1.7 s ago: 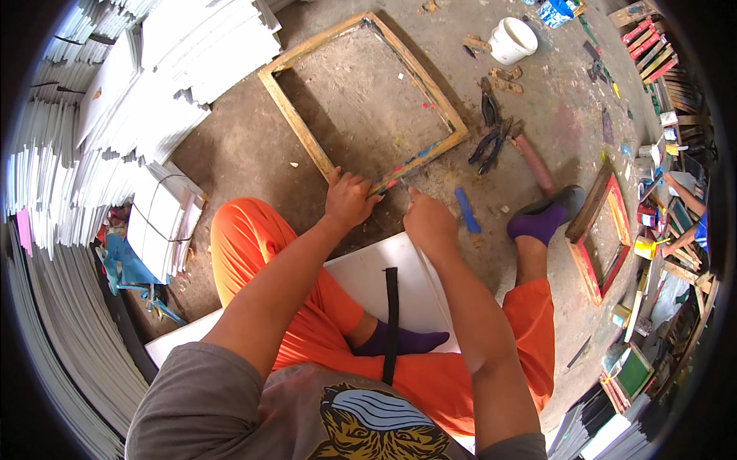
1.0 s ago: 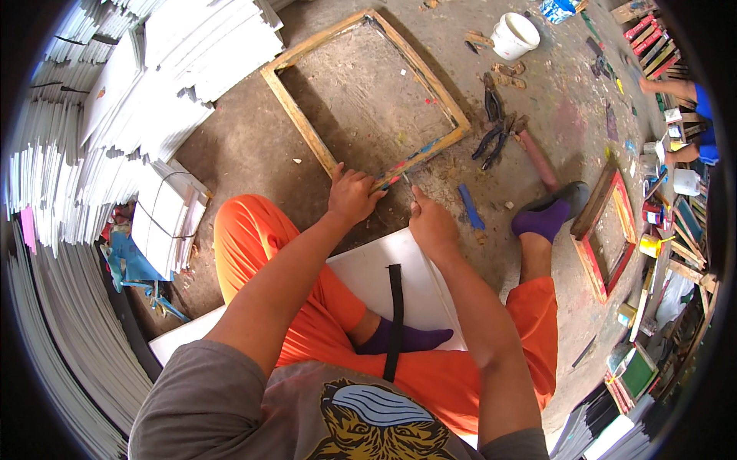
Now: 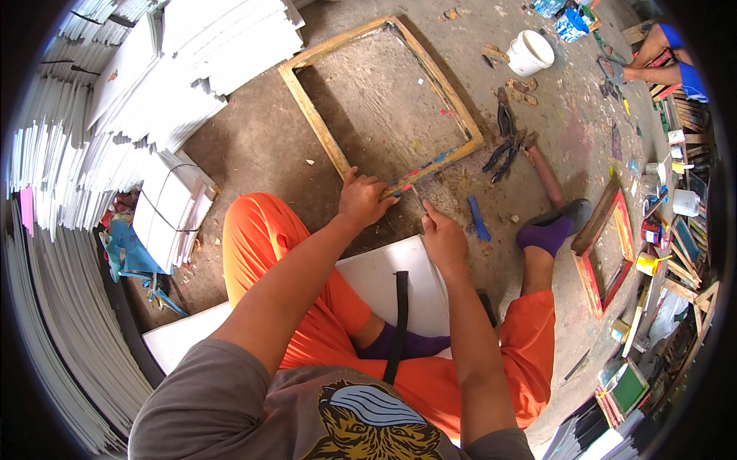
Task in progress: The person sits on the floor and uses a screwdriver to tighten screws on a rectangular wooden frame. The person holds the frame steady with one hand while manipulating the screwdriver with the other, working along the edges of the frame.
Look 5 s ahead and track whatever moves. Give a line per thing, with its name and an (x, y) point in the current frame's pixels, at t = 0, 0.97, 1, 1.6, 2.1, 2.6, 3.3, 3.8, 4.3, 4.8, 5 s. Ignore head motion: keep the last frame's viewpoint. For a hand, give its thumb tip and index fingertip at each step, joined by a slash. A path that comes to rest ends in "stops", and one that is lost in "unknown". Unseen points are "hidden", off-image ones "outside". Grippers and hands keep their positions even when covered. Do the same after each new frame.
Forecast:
red-handled screwdriver: (427, 212) (426, 212) (426, 212) (422, 212) (422, 221) (421, 225) (418, 214) (416, 211) (416, 214) (417, 224) (420, 222)
right hand: (425, 219)/(426, 202) (427, 217)/(428, 204) (427, 217)/(429, 204) (420, 219)/(423, 203) (428, 212)/(416, 205) (417, 231)/(421, 214) (417, 222)/(420, 206) stops

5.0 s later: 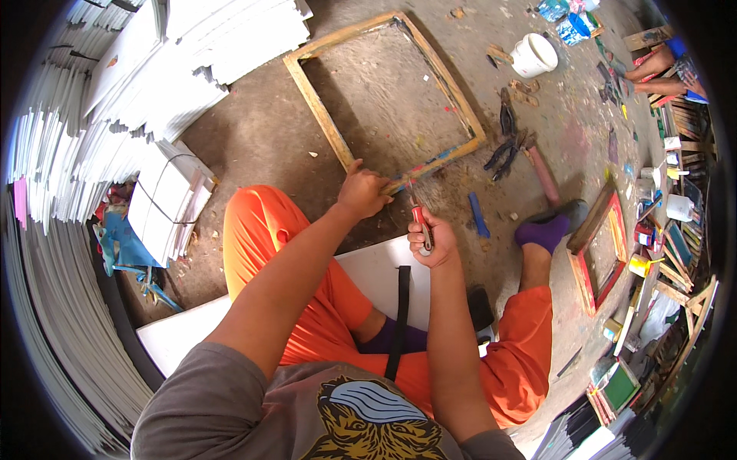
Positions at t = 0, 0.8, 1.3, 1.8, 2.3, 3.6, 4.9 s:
red-handled screwdriver: (419, 216) (414, 214) (414, 214) (411, 214) (415, 212) (408, 211) (403, 219)
left hand: (389, 202)/(388, 185) (387, 201)/(387, 184) (389, 200)/(388, 183) (388, 202)/(376, 186) stops
right hand: (425, 207)/(414, 201) (409, 221)/(414, 205) (412, 221)/(415, 203) (409, 222)/(413, 203) (413, 222)/(417, 202) (405, 226)/(411, 204) (406, 207)/(402, 199)

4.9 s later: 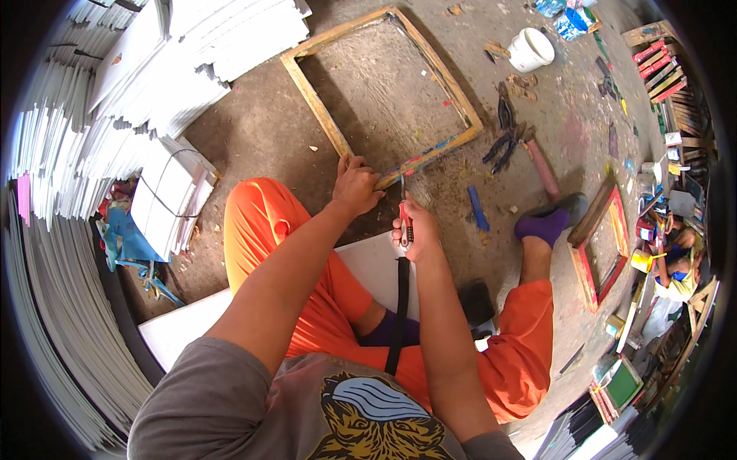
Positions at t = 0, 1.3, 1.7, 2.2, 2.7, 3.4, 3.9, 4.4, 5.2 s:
red-handled screwdriver: (404, 213) (410, 208) (408, 206) (405, 206) (407, 215) (429, 202) (423, 201) (421, 199) (421, 212)
left hand: (381, 196)/(377, 183) (385, 196)/(379, 182) (384, 196)/(378, 185) (382, 196)/(378, 182) (380, 196)/(376, 183) (401, 182)/(395, 162) (390, 191)/(387, 172) stops
right hand: (407, 201)/(403, 194) (406, 214)/(411, 197) (402, 218)/(410, 198) (398, 213)/(406, 195) (406, 202)/(398, 197) (426, 207)/(429, 187) (423, 208)/(423, 188) (423, 213)/(423, 191) (420, 201)/(414, 193)

